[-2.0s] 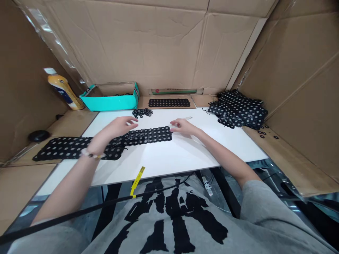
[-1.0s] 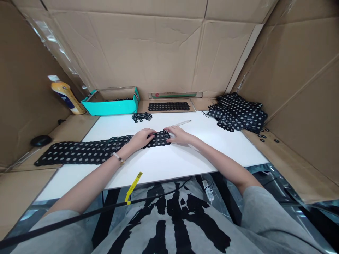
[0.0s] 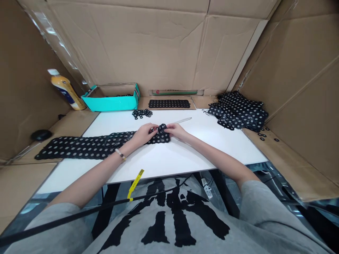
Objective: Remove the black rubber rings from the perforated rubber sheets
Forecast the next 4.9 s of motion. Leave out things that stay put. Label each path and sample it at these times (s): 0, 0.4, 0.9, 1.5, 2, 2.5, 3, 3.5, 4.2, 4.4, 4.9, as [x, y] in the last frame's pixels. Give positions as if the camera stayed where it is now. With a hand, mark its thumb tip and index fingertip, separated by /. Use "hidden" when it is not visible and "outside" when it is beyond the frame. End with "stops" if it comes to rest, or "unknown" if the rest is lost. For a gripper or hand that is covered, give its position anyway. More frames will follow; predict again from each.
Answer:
left hand: [158, 131]/[159, 129] [159, 129]/[159, 130] [145, 118]/[145, 120] [156, 127]/[158, 127] [136, 117]/[136, 114] [162, 130]/[160, 130] [154, 123]/[154, 124] [146, 120]/[147, 117] [159, 131]/[159, 131] [151, 123]/[150, 125] [155, 131]/[153, 130]

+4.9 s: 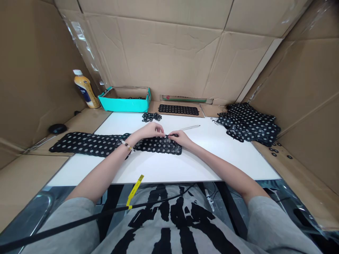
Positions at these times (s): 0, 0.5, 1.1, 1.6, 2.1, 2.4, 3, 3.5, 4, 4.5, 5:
black perforated rubber sheet: [157, 145] [158, 145] [160, 146] [160, 143] [164, 143] [167, 145] [168, 145] stops
left hand: [164, 135]/[162, 134] [148, 118]/[147, 120] [169, 143]/[166, 139] [146, 117]/[147, 117] [166, 136]/[166, 137] [169, 134]/[168, 133] [157, 124]/[157, 124] [169, 139]/[167, 138] [149, 121]/[149, 119] [170, 141]/[168, 138] [165, 129]/[163, 130]
right hand: [169, 137]/[167, 138] [173, 139]/[169, 142] [173, 137]/[167, 139] [175, 138]/[169, 140] [177, 137]/[173, 135] [170, 136]/[172, 141] [171, 139]/[177, 141] [173, 138]/[169, 138] [175, 139]/[173, 141] [174, 138]/[169, 139] [175, 137]/[169, 136]

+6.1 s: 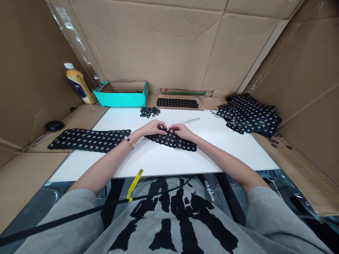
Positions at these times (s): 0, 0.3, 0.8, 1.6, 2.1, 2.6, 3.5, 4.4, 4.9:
left hand: [167, 134]/[168, 130] [163, 127]/[163, 127] unknown
right hand: [176, 133]/[169, 132] [175, 132]/[170, 134] [177, 133]/[175, 135] [170, 129]/[167, 131] [168, 134]/[171, 136] [168, 132]/[168, 134] [174, 133]/[166, 131] [175, 131]/[169, 131] [177, 132]/[169, 131]

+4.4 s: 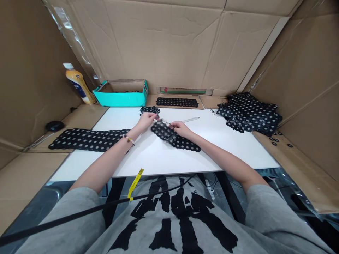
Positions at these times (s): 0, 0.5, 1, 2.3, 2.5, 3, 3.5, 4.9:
left hand: [154, 114]/[156, 119] [148, 113]/[148, 108] [157, 117]/[158, 114] [151, 118]/[153, 118] [164, 122]/[165, 121] [158, 115]/[156, 116] [143, 113]/[142, 107] [145, 116]/[143, 117]
right hand: [175, 131]/[169, 130] [177, 132]/[169, 131] [176, 132]/[169, 131] [176, 132]/[168, 130] [176, 132]/[165, 127] [175, 131]/[172, 132] [176, 131]/[173, 133] [176, 131]/[175, 133]

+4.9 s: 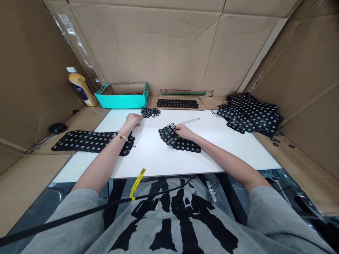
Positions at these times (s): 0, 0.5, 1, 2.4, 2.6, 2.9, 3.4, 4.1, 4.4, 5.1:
left hand: [145, 117]/[143, 118] [156, 119]/[157, 117] [165, 125]/[163, 126] unknown

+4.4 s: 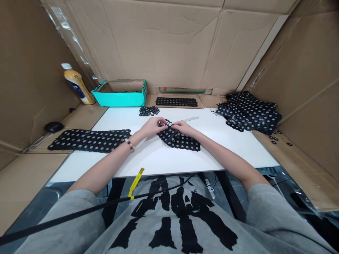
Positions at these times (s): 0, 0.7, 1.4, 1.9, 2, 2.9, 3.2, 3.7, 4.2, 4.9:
left hand: [168, 128]/[167, 126] [144, 111]/[144, 112] [168, 129]/[168, 127] [148, 115]/[147, 115] [144, 114]/[143, 113] [161, 122]/[160, 123] [143, 113]/[144, 112] [167, 126]/[167, 124] [159, 119]/[157, 120] [167, 126]/[167, 123]

